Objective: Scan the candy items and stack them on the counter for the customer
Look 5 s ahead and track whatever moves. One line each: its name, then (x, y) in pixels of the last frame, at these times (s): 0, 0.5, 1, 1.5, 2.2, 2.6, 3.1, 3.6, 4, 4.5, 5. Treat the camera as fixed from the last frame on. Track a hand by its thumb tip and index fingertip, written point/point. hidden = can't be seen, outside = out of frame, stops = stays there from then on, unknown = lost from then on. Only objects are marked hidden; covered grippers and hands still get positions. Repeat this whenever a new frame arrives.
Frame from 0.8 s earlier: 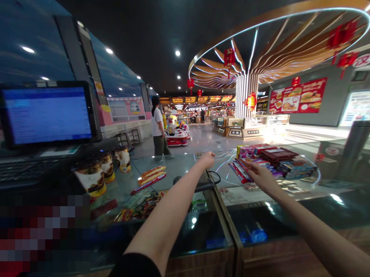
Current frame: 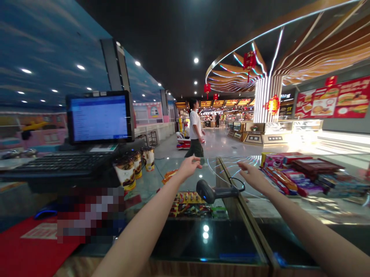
red Mentos roll: (176, 180) (176, 180) (176, 180) (176, 183) (193, 171) (205, 168) (208, 167) (198, 163) (187, 163) stops
black handheld barcode scanner: (213, 192) (213, 192) (213, 192) (213, 192) (213, 192) (213, 192) (213, 192) (213, 192) (212, 193) (214, 176) (214, 178)
left hand: (199, 163)/(201, 161) (178, 165)/(180, 165) (175, 174)/(176, 175) (174, 190)/(172, 189) (189, 176)/(189, 171) (200, 173)/(200, 169) (200, 170)/(198, 164) (187, 164)/(187, 163) (178, 164)/(176, 164) stops
right hand: (241, 171)/(236, 164) (230, 173)/(225, 168) (230, 177)/(225, 173) (231, 179)/(225, 175) (229, 178)/(222, 173) (218, 170)/(216, 162) (222, 168)/(221, 166) (221, 182)/(217, 168) (222, 201)/(214, 188) (220, 186)/(216, 174) (220, 187)/(216, 176)

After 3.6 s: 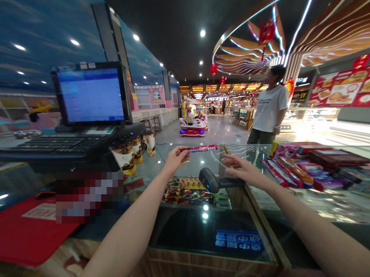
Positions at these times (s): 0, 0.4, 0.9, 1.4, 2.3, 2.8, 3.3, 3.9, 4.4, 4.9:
red Mentos roll: (201, 149) (188, 149) (190, 150) (190, 150) (188, 150) (193, 150) (201, 153) (209, 150) (231, 146) (271, 145)
black handheld barcode scanner: (216, 182) (215, 181) (218, 165) (218, 166) (214, 183) (221, 177) stops
left hand: (189, 151)/(188, 150) (178, 150)/(176, 150) (181, 152)/(179, 151) (180, 152)/(179, 151) (178, 153)/(177, 151) (182, 152)/(182, 151) (190, 152)/(189, 151) (195, 148)/(187, 147) (214, 144)/(212, 140) (252, 145)/(251, 139)
right hand: (226, 171)/(222, 156) (225, 190)/(217, 177) (224, 175)/(220, 162) (224, 176)/(219, 164) (224, 192)/(216, 175) (228, 168)/(222, 159) (219, 161)/(217, 149) (226, 160)/(220, 149) (246, 161)/(240, 149) (288, 160)/(282, 151)

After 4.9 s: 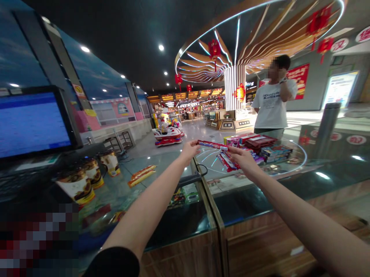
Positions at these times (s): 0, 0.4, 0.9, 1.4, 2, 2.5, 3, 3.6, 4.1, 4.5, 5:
red Mentos roll: (212, 145) (232, 146) (232, 153) (230, 156) (229, 162) stops
left hand: (202, 147)/(202, 143) (219, 145)/(219, 140) (223, 147)/(222, 143) (223, 154)/(221, 148) (222, 153)/(220, 148) (215, 152)/(215, 148) (195, 154)/(197, 151) (150, 168)/(152, 166) (137, 174)/(140, 173) (145, 187)/(143, 180) (146, 187)/(147, 179)
right hand: (228, 154)/(225, 147) (246, 158)/(243, 151) (243, 167)/(238, 160) (237, 171)/(230, 164) (240, 168)/(234, 162) (245, 167)/(237, 160) (234, 165)/(229, 158) (210, 165)/(206, 158) (194, 166)/(189, 162) (193, 168)/(188, 165) (194, 170)/(188, 167)

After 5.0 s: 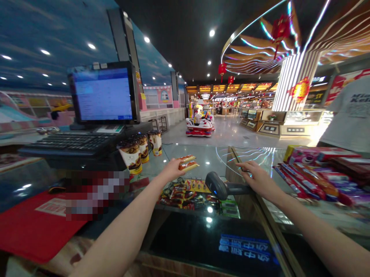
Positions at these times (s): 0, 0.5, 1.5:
orange candy stick pack: (186, 167) (190, 165) (220, 159)
left hand: (185, 172)/(186, 165) (188, 170)/(191, 161) (212, 164)/(217, 149)
right hand: (243, 172)/(234, 166) (242, 172)/(233, 166) (231, 161)/(232, 157)

